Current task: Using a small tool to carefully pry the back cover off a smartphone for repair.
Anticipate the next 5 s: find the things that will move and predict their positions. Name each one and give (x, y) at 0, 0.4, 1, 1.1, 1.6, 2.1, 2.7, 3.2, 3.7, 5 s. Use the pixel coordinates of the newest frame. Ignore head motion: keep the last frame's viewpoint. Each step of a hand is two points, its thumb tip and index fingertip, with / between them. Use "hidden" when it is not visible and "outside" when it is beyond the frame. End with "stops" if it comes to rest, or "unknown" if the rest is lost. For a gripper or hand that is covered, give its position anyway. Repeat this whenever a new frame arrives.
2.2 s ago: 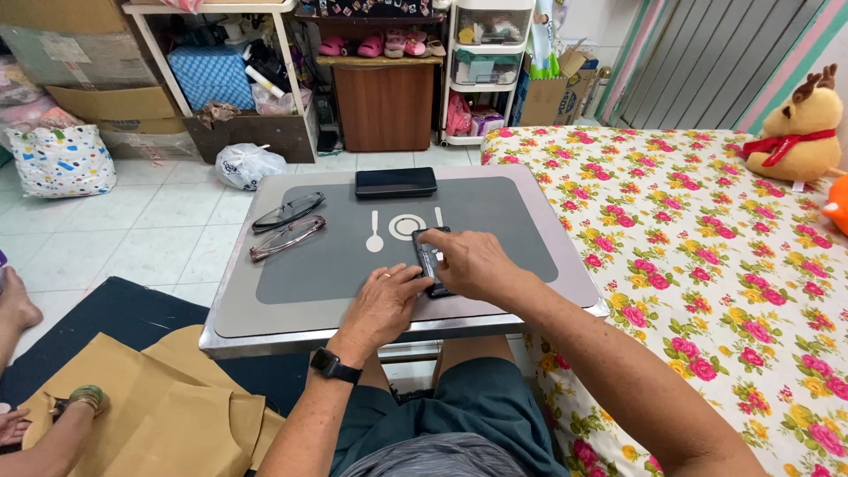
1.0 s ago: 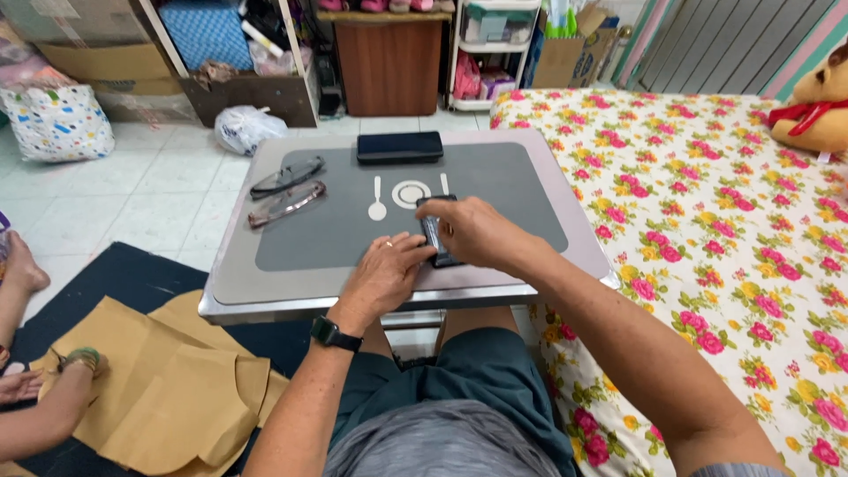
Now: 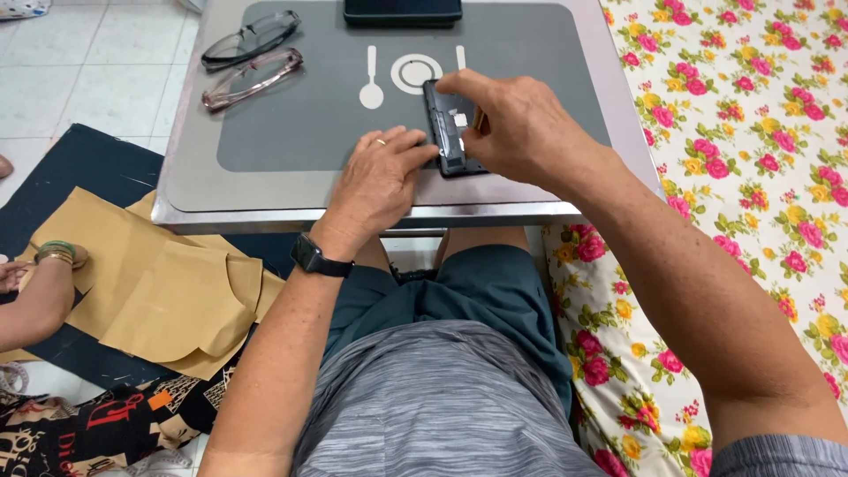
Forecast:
small gold precision screwdriver: (478, 119) (480, 120) (486, 131) (488, 132) (497, 125) (475, 20) (458, 30) (454, 37) (473, 51) (486, 101)
tiny dark screw: hidden hidden (411, 61) (411, 61) (411, 61) (411, 61) (411, 61) (412, 61) hidden (441, 125)
left hand: (412, 166)/(437, 154) (416, 175)/(438, 157) (421, 161)/(428, 149) (422, 160)/(430, 146) (426, 162)/(433, 152) (436, 185)/(449, 159) (439, 173)/(444, 157) (437, 185)/(444, 162) stops
right hand: (474, 128)/(442, 89) (461, 129)/(447, 96) (461, 132)/(447, 116) (463, 136)/(449, 118) (495, 138)/(490, 111) outside/(500, 14) (449, 27)/(456, 2) (448, 33)/(453, 7) (468, 47)/(477, 11) (482, 101)/(492, 63)

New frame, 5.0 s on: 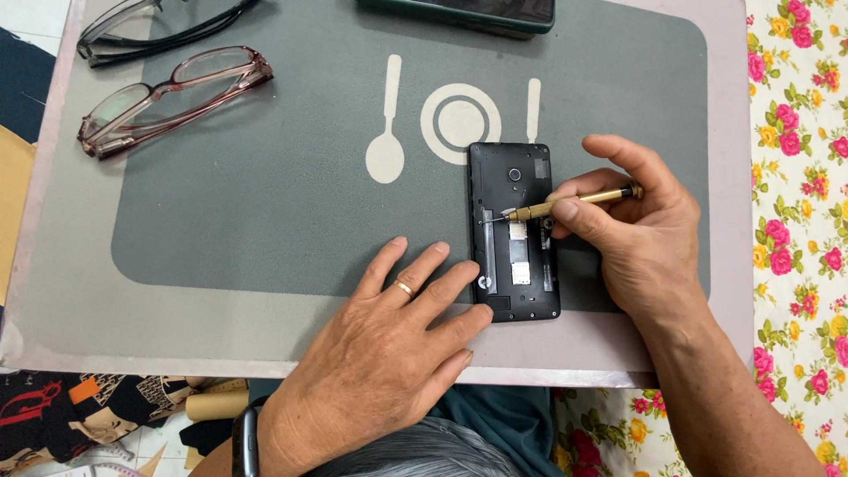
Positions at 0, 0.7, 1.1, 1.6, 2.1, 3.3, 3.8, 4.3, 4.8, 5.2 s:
small gold precision screwdriver: (563, 205) (560, 211) (564, 207) (560, 207) (557, 204) (554, 208) (546, 116) (553, 100) (614, 58) (608, 55)
tiny dark screw: (485, 223) (477, 226) (478, 224) (478, 224) hidden hidden (465, 127) (459, 115) (453, 103) (453, 103)
left hand: (469, 353)/(481, 314) (469, 352)/(480, 316) (469, 351)/(483, 315) (466, 350)/(482, 315) (468, 347)/(484, 308) (469, 342)/(484, 306) (393, 245)/(393, 185) (469, 112)/(440, 127) (416, 77)/(382, 118) (430, 90)/(425, 90)
right hand: (558, 206)/(586, 144) (555, 209)/(583, 153) (558, 200)/(583, 152) (554, 196)/(576, 158) (553, 192)/(571, 154) (557, 182)/(563, 155) (564, 101)/(569, 57) (565, 78)/(572, 38) (610, 63)/outside (581, 37)/outside

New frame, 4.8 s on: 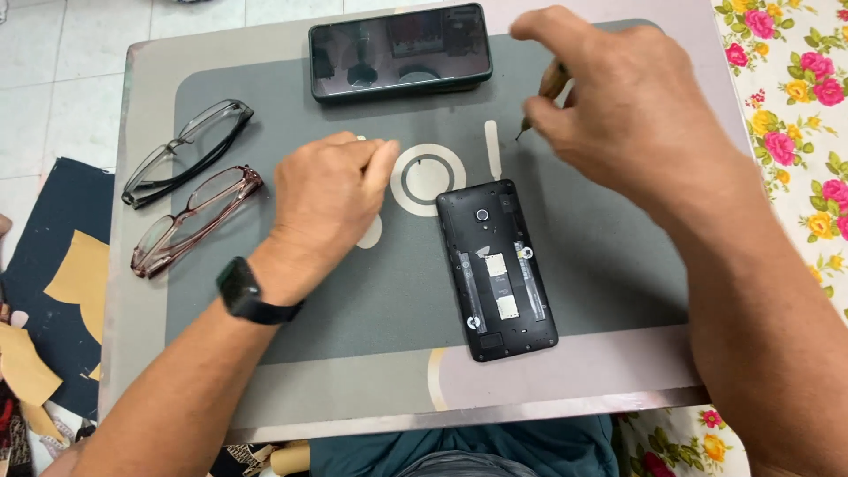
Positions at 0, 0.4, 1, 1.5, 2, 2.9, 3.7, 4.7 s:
small gold precision screwdriver: (547, 90) (534, 93) (482, 122) (502, 131) (552, 229) (537, 238) (529, 248) (456, 247)
tiny dark screw: (419, 163) (419, 163) (419, 163) (430, 168) (475, 255) hidden hidden hidden
left hand: (383, 147)/(364, 187) (398, 154)/(395, 155) (383, 153)/(370, 165) (378, 153)/(370, 168) (385, 159)/(369, 172) (384, 163)/(367, 178) (385, 244)/(382, 197) (482, 397)/(479, 367)
right hand: (545, 95)/(518, 32) (506, 84)/(524, 38) (470, 102)/(484, 77) (491, 104)/(503, 85) (549, 221)/(563, 177) (529, 234)/(541, 193) (517, 251)/(495, 212) (465, 243)/(420, 225)

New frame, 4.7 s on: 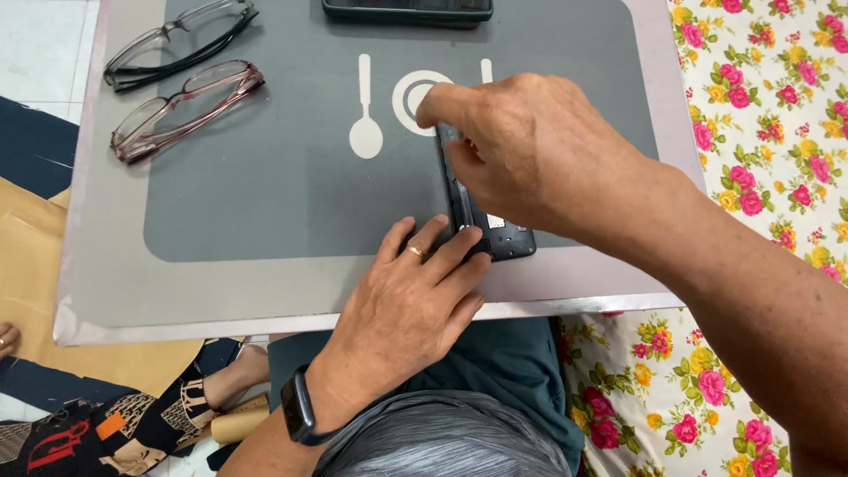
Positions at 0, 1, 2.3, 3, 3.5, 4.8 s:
right hand: (480, 137)/(438, 121) (461, 144)/(416, 78) (437, 122)/(426, 63) (444, 112)/(424, 79) (451, 121)/(437, 84) (472, 123)/(428, 65)

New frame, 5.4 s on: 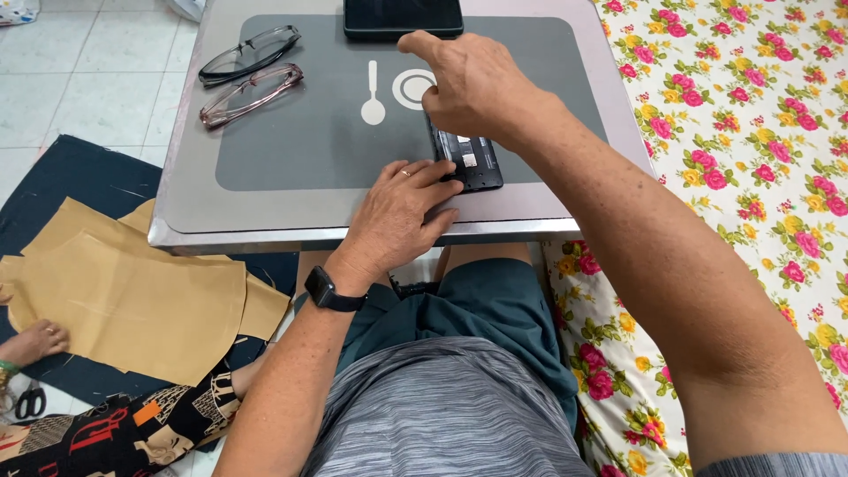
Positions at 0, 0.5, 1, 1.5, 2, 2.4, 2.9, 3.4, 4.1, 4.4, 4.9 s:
left hand: (454, 213)/(458, 189) (454, 214)/(460, 186) (459, 209)/(462, 185) (459, 209)/(462, 186) (458, 208)/(460, 186) (456, 208)/(463, 187) (461, 205)/(467, 186) (458, 207)/(467, 187) (464, 216)/(471, 198) (465, 243)/(467, 209) (462, 240)/(467, 210)
right hand: (441, 87)/(405, 40) (420, 82)/(413, 54) (430, 81)/(424, 68) (429, 83)/(411, 61) (436, 81)/(429, 81) (434, 76)/(433, 82) (427, 85)/(412, 65) (426, 87)/(414, 65) (429, 81)/(417, 67) (427, 87)/(418, 64) (442, 89)/(406, 68)

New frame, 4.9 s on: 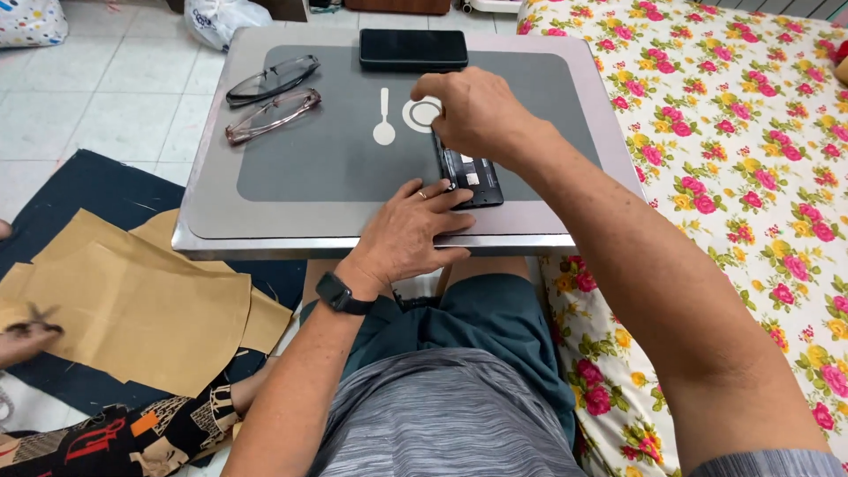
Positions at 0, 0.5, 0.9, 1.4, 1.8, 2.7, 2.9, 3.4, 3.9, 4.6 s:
right hand: (449, 115)/(417, 96) (440, 108)/(424, 90) (430, 110)/(426, 87) (442, 110)/(408, 100) (443, 106)/(409, 97) (430, 118)/(410, 98) (432, 114)/(420, 95) (437, 116)/(414, 102) (435, 116)/(410, 100) (438, 105)/(425, 94)

